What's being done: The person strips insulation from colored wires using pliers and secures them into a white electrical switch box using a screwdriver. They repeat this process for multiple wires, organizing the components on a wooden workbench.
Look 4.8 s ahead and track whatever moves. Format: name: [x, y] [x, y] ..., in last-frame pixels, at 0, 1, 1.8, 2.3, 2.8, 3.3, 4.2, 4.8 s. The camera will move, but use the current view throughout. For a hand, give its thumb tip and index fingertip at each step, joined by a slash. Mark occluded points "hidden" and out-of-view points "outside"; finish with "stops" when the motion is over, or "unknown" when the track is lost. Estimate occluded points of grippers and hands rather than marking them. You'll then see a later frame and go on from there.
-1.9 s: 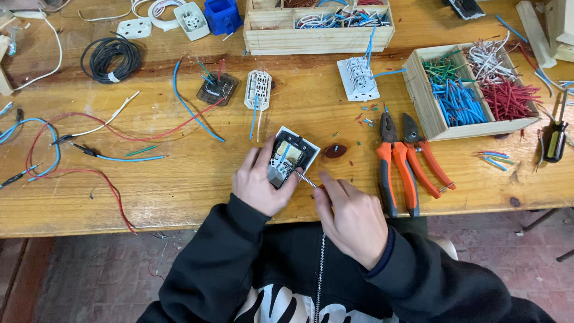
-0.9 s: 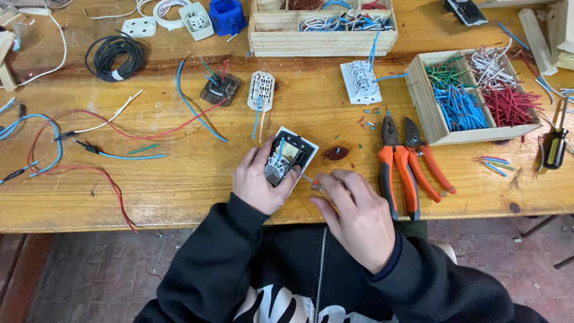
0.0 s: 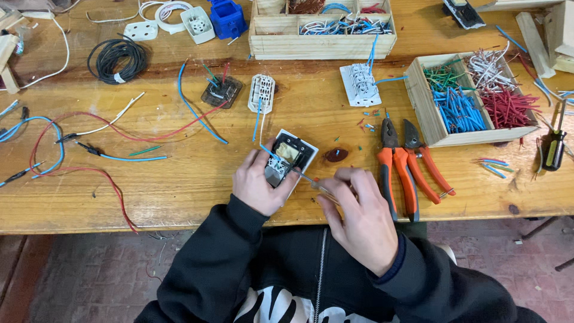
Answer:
white and black switch box: [290, 159] [295, 163] [303, 165] [303, 164] [297, 165] [293, 171] stops
red-handled screwdriver: [320, 187] [335, 169] stops
short blue wire: [269, 152] [283, 170] [306, 173] [313, 171] [349, 152] [330, 172] [327, 186] [332, 190]
short green wire: [289, 168] [299, 177] [306, 187] [310, 188] [302, 178] hidden hidden hidden
left hand: [296, 172]/[273, 138] [304, 181]/[282, 141] [309, 187]/[296, 145] [308, 185]/[294, 143] [306, 183]/[283, 144] [316, 194]/[313, 168] [304, 184]/[314, 184] [309, 187]/[318, 186]
right hand: [322, 195]/[322, 182] [333, 171]/[340, 164] [311, 176]/[308, 175] [312, 176]/[311, 174] [351, 151]/[348, 153] [333, 173]/[326, 167] [314, 189]/[322, 185] [343, 193]/[336, 190]

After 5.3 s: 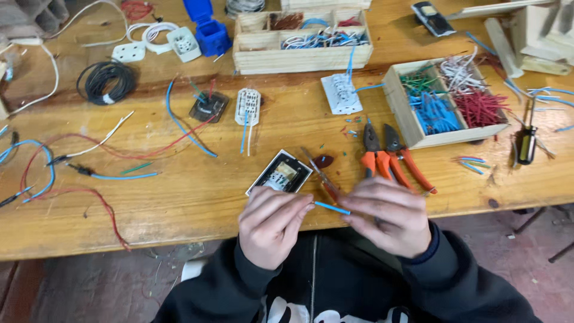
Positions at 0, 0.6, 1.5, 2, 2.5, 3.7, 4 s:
white and black switch box: [280, 179] [280, 179] [280, 179] [280, 179] [282, 175] [275, 161] [275, 160]
red-handled screwdriver: [323, 178] [323, 178] [323, 178] [323, 178] [326, 169] [314, 191] [312, 185]
short blue wire: [331, 207] [411, 184] [445, 124] hidden hidden hidden hidden
short green wire: hidden hidden hidden hidden [284, 180] [279, 164] [279, 163]
left hand: [309, 202]/[312, 200] [393, 181]/[389, 180] [406, 193]/[394, 178] [362, 215]/[342, 224] [293, 195]/[269, 155] [292, 182]/[261, 141] [296, 184]/[258, 140]
right hand: [341, 218]/[342, 201] [433, 196]/[430, 190] [442, 130]/[444, 125] [334, 180]/[339, 179] [327, 185]/[326, 168] [314, 195]/[309, 185] [319, 191]/[310, 180]

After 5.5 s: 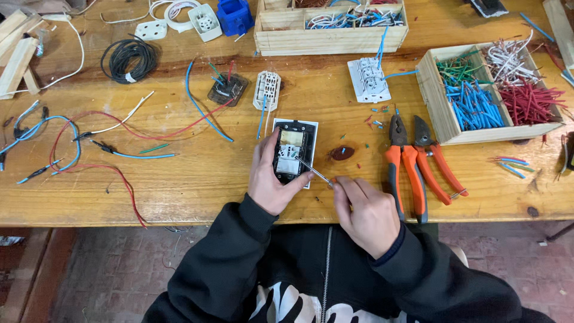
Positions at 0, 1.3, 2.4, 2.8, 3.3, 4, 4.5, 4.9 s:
red-handled screwdriver: [330, 184] [331, 184] [331, 182] [331, 186] [332, 182] [336, 181] [341, 172] [339, 175]
short green wire: [297, 156] [299, 158] [301, 159] [301, 159] [303, 161] [303, 161] [291, 157] [314, 175]
left hand: [313, 176]/[277, 127] [312, 174]/[279, 127] [312, 176]/[281, 129] [312, 175]/[278, 126] [316, 176]/[281, 128] [315, 174]/[280, 126] [307, 170]/[267, 125] [313, 177]/[288, 137]
right hand: [336, 186]/[334, 179] [334, 186]/[323, 176] [338, 189]/[327, 182] [333, 185]/[321, 185] [337, 185]/[328, 179] [337, 185]/[339, 170] [341, 176]/[342, 170] [323, 182]/[329, 166]

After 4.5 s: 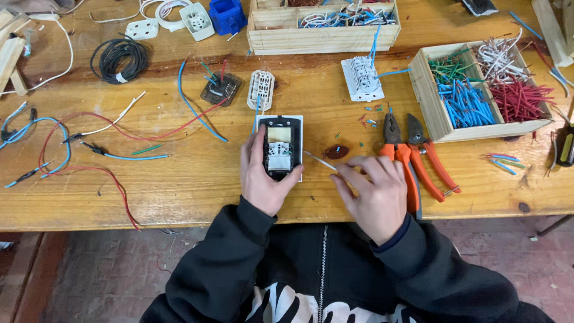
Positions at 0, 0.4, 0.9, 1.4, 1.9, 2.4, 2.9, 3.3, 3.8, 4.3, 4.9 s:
white and black switch box: [279, 148] [295, 153] [304, 156] [288, 148] [285, 161] [285, 161] [285, 161] [285, 161] [285, 161] [285, 161] [292, 164]
red-handled screwdriver: [336, 170] [334, 173] [334, 173] [334, 173] [334, 173] [334, 173] [334, 173] [334, 173] [334, 173] [334, 173] [344, 154]
short green wire: [286, 155] [309, 173] [317, 181] [335, 174] [338, 168] [339, 175] [423, 163] [516, 84] [484, 54] hidden hidden
left hand: [302, 169]/[262, 124] [308, 175]/[282, 136] [313, 178]/[297, 143] [303, 171]/[275, 127] [321, 183]/[291, 135] [325, 186]/[328, 186] [405, 163]/[401, 155] [430, 161]/[442, 115] [434, 162]/[449, 113] [319, 167]/[315, 139] [291, 167]/[281, 147]
right hand: [337, 174]/[338, 168] [319, 180]/[325, 164] [317, 182]/[312, 178] [335, 175]/[333, 176] [343, 172]/[339, 176] [339, 177]/[340, 182] [447, 170]/[440, 167] [518, 85]/[524, 84] [491, 55]/[490, 57] [370, 152]/[373, 151] [338, 164]/[350, 161]

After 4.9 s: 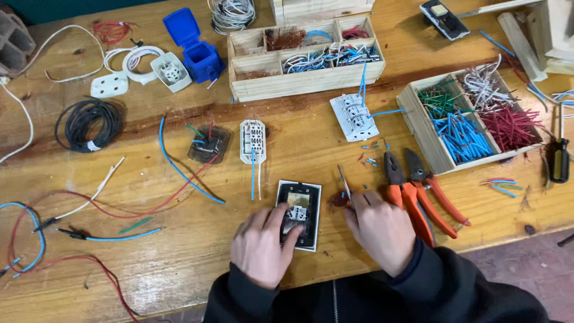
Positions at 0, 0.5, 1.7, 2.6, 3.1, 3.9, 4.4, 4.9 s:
white and black switch box: [297, 214] [305, 204] [316, 198] [309, 202] [309, 199] [300, 192] stops
red-handled screwdriver: [349, 196] [355, 199] [340, 181] stops
left hand: [300, 225]/[286, 204] [298, 219]/[296, 195] [318, 226]/[291, 199] [320, 243]/[296, 207] [320, 240]/[298, 205] [429, 211]/[426, 187] [461, 199]/[452, 144] [447, 197]/[450, 145]
right hand: [345, 209]/[358, 205] [346, 219]/[348, 198] [329, 227]/[326, 204] [329, 241]/[323, 214] [340, 230]/[331, 208] [447, 201]/[445, 193] [480, 95]/[480, 97] [421, 91]/[429, 89]

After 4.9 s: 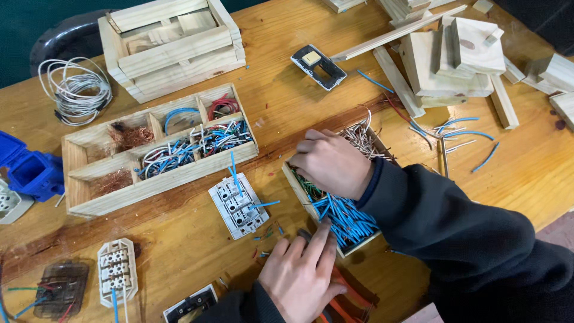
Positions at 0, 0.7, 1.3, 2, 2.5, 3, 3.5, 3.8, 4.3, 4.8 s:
short green wire: hidden hidden [304, 165] [308, 157] [269, 310] outside outside outside outside outside
orange and grey pliers: [330, 310] [330, 310] [330, 310] [330, 310] [330, 310] [299, 298] [305, 314] outside outside [282, 292]
left hand: [343, 291]/[332, 234] [337, 291]/[332, 242] [338, 288]/[332, 240] [339, 291]/[332, 240] outside/[274, 303] outside outside outside outside outside
right hand: [296, 171]/[303, 168] [321, 146]/[318, 153] [307, 162]/[315, 167] [309, 146]/[308, 148] [264, 299]/[264, 292] outside/[313, 317] outside outside outside [272, 321]/outside

